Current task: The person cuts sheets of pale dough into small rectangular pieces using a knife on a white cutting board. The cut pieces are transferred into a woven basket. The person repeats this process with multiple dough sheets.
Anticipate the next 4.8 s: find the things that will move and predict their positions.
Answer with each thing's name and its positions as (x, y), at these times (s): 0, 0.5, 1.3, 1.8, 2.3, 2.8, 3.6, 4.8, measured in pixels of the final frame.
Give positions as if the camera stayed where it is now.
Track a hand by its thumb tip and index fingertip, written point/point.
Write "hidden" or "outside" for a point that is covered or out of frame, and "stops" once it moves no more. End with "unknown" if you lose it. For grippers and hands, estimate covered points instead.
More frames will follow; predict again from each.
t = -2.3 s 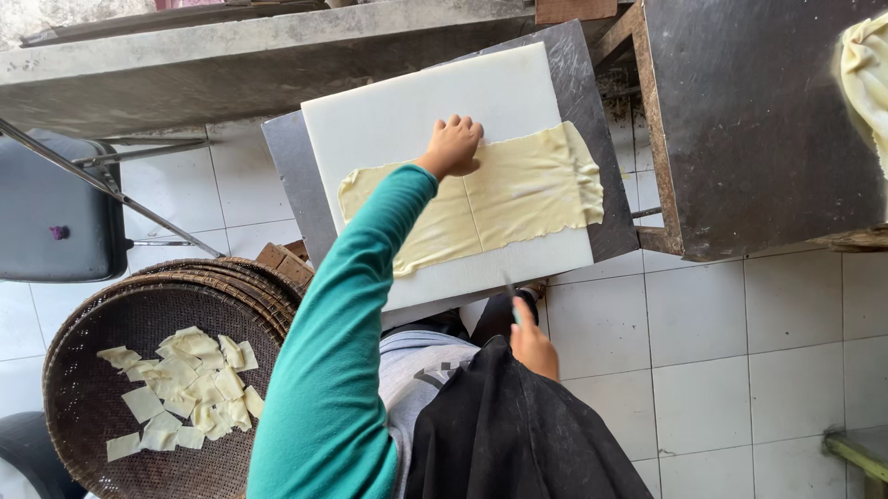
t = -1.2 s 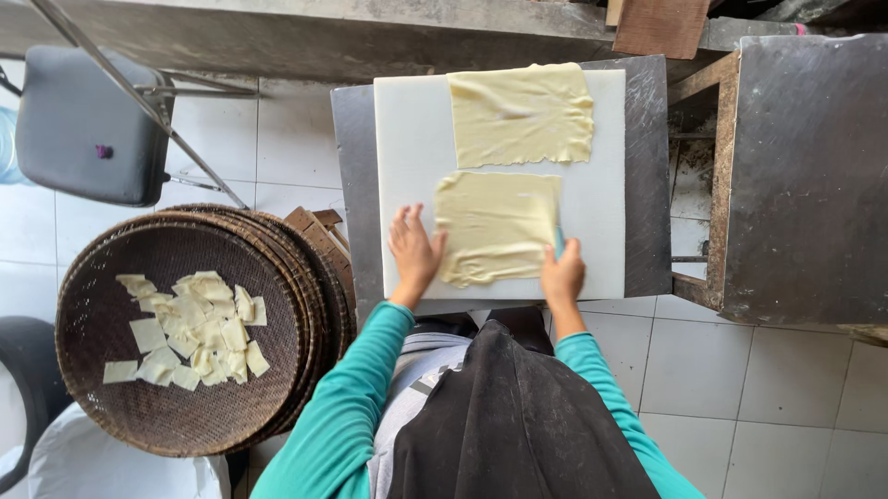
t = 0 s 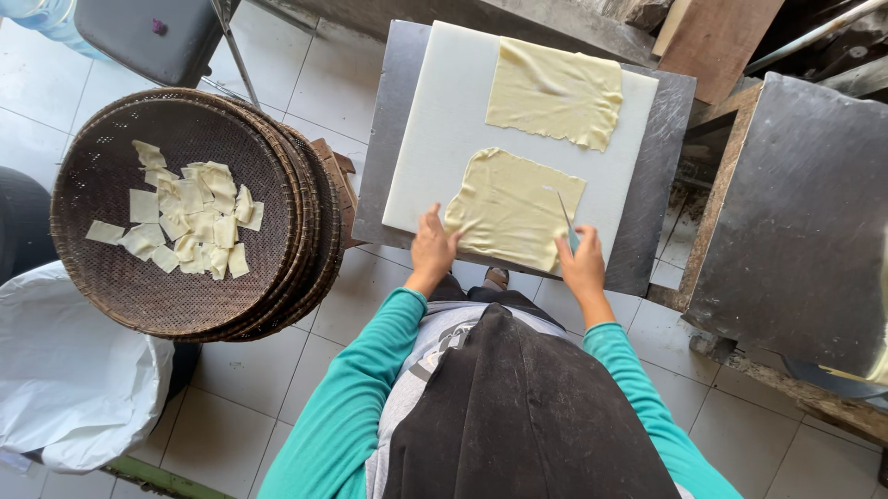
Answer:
knife with teal handle: (569, 229) (488, 182) (474, 212) (627, 256) (593, 171) (596, 167) (438, 113) (466, 205)
half sheet of pale dough: (515, 208) (496, 218) stops
narrow strip of pale dough: hidden hidden hidden hidden (526, 168) (532, 168) (413, 177) (418, 175)
left hand: (455, 230)/(437, 205) (459, 202)/(485, 155) (441, 227)/(478, 170) (447, 226)/(477, 171) (481, 166)/(470, 141) (483, 145)/(484, 139) (398, 223)/(371, 206) (397, 219)/(427, 161)
right hand: (560, 240)/(579, 230) (507, 189)/(481, 176) (489, 220)/(466, 207) (627, 275)/(633, 254) (574, 187)/(591, 179) (583, 180)/(590, 179) (439, 122)/(440, 105) (487, 222)/(466, 203)

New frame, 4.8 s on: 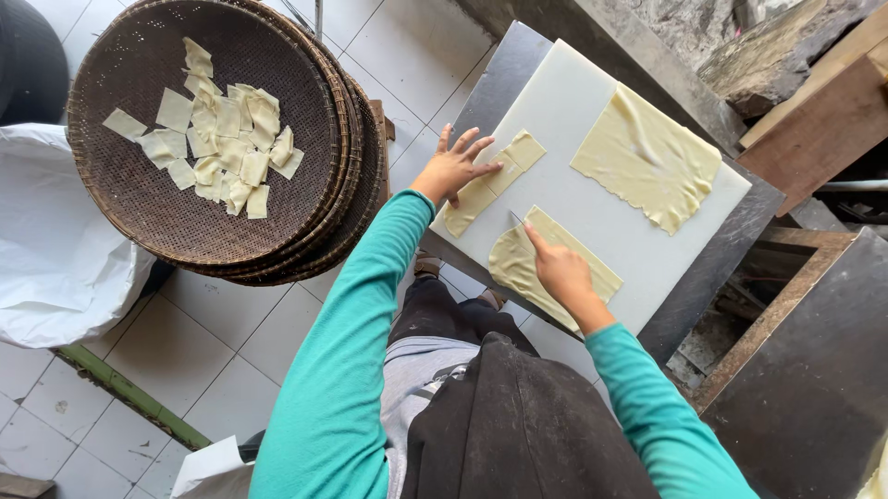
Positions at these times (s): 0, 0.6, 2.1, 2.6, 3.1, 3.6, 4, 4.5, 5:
knife with teal handle: (526, 226) (558, 278) (581, 106) (629, 119) (585, 136) (566, 129) (598, 147) (549, 162) (596, 266)
narrow strip of pale dough: (493, 183) (493, 183) (493, 183) (493, 183) (469, 204) (517, 168) stops
left hand: (449, 210)/(502, 165) (450, 218)/(505, 158) (549, 149)/(547, 101) (540, 133)/(558, 74) (510, 149)/(508, 147) (508, 163)/(512, 116) (530, 171)/(550, 110) (511, 187)/(546, 127) (520, 239)/(542, 193)
right hand: (539, 250)/(527, 224) (550, 286)/(562, 264) (593, 115)/(587, 109) (633, 127)/(626, 121) (583, 151)/(583, 146) (589, 143)/(569, 128) (627, 161)/(599, 146) (574, 182)/(547, 159) (580, 290)/(609, 277)

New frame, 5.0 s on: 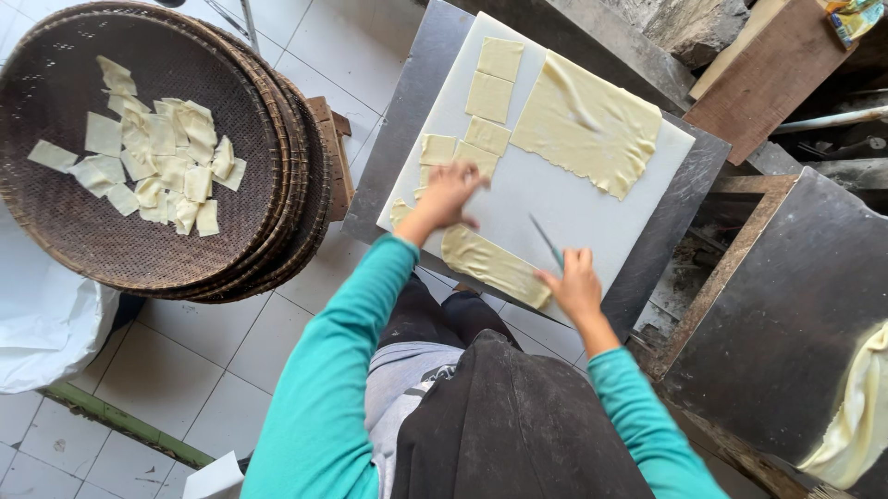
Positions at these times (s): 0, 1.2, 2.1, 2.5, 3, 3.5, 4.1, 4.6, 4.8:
knife with teal handle: (551, 247) (545, 250) (469, 294) (464, 249) (623, 195) (616, 237) (571, 137) (538, 147) (560, 161)
half sheet of pale dough with ragged edge: (588, 123) (588, 123) (588, 123) (588, 123) (573, 122) (583, 163) (569, 159) stops
half sheet of pale dough: (497, 266) (507, 230) stops
left hand: (472, 230)/(486, 182) (521, 229)/(575, 240) (462, 219)/(530, 235) (444, 207)/(514, 224) (512, 137)/(492, 111) (512, 168)/(512, 131) (507, 147)/(556, 95) (498, 164)/(552, 99) (494, 167)/(546, 106)
right hand: (537, 274)/(565, 256) (535, 267)/(557, 245) (450, 314)/(473, 292) (440, 277)/(467, 251) (600, 193)/(613, 205) (609, 228)/(625, 230) (593, 148)/(576, 134) (561, 162)/(546, 147) (583, 179)/(569, 166)

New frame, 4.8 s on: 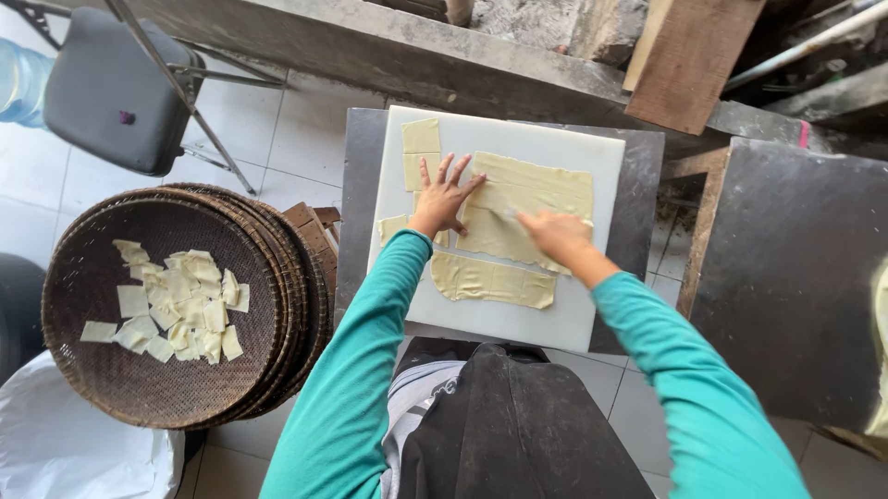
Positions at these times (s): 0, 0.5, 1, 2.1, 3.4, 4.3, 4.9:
knife with teal handle: (516, 215) (534, 190) (491, 254) (563, 187) (778, 325) stops
white cutting board: (494, 226) (494, 226) (494, 226) (494, 226) (483, 223) (220, 296) (314, 260)
left hand: (459, 240)/(483, 177) (486, 208)/(483, 160) (485, 204)/(485, 176) (544, 210)/(545, 178) (351, 275)/(354, 284) (236, 472)/(236, 423) (263, 388)/(267, 373)
right hand: (539, 228)/(523, 220) (536, 210)/(539, 181) (486, 289)/(497, 256) (555, 211)/(564, 186) (579, 280)/(600, 284) (214, 300)/(234, 287) (306, 342)/(322, 335)

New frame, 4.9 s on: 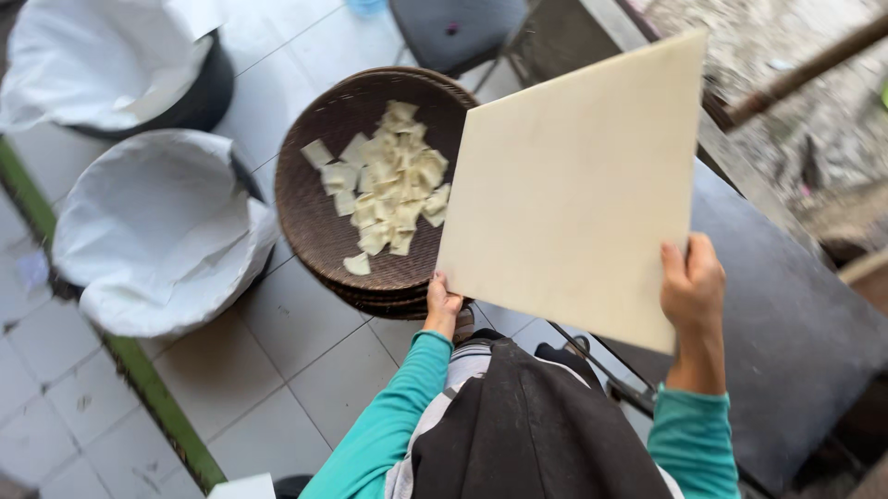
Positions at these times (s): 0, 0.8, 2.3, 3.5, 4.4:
white cutting board: (576, 201) (693, 277) (753, 298) stops
long sheet of pale dough: outside outside (863, 363) (764, 280) (734, 294)
left hand: (433, 266)/(439, 257) (607, 285)/(591, 269) (869, 272)/(866, 271) (660, 250)/(661, 231) (634, 264)/(616, 235)
right hand: (670, 246)/(674, 252) outside outside (815, 385)/(827, 377) outside

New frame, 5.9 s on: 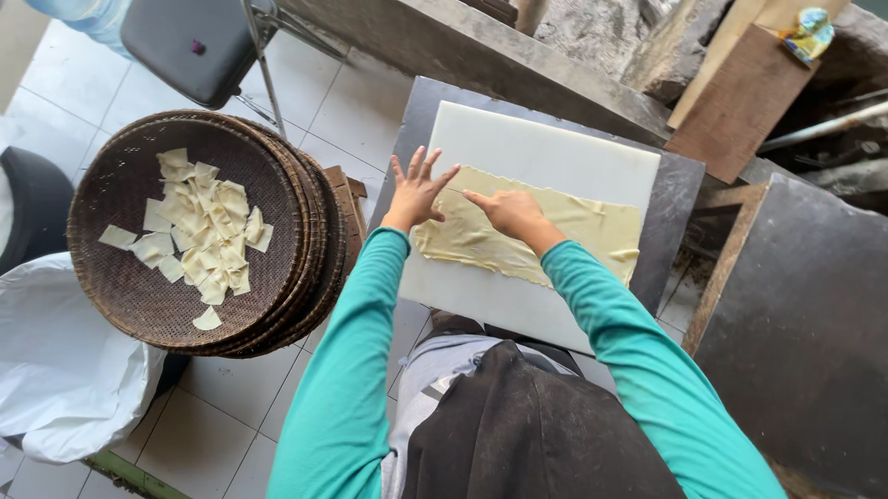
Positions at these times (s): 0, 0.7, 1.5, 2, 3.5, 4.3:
knife with teal handle: (469, 195) (645, 243) (468, 227) (666, 289) (493, 189) (510, 239)
left hand: (440, 222)/(456, 165) (439, 221)/(464, 173) (429, 236)/(459, 182) (424, 242)/(456, 187) (474, 202)/(475, 172) (479, 205)/(479, 173)
right hand: (492, 205)/(466, 192) (672, 261)/(643, 241) (491, 235)/(465, 223) (693, 309)/(668, 289) (492, 204)/(498, 184) (505, 263)/(515, 243)

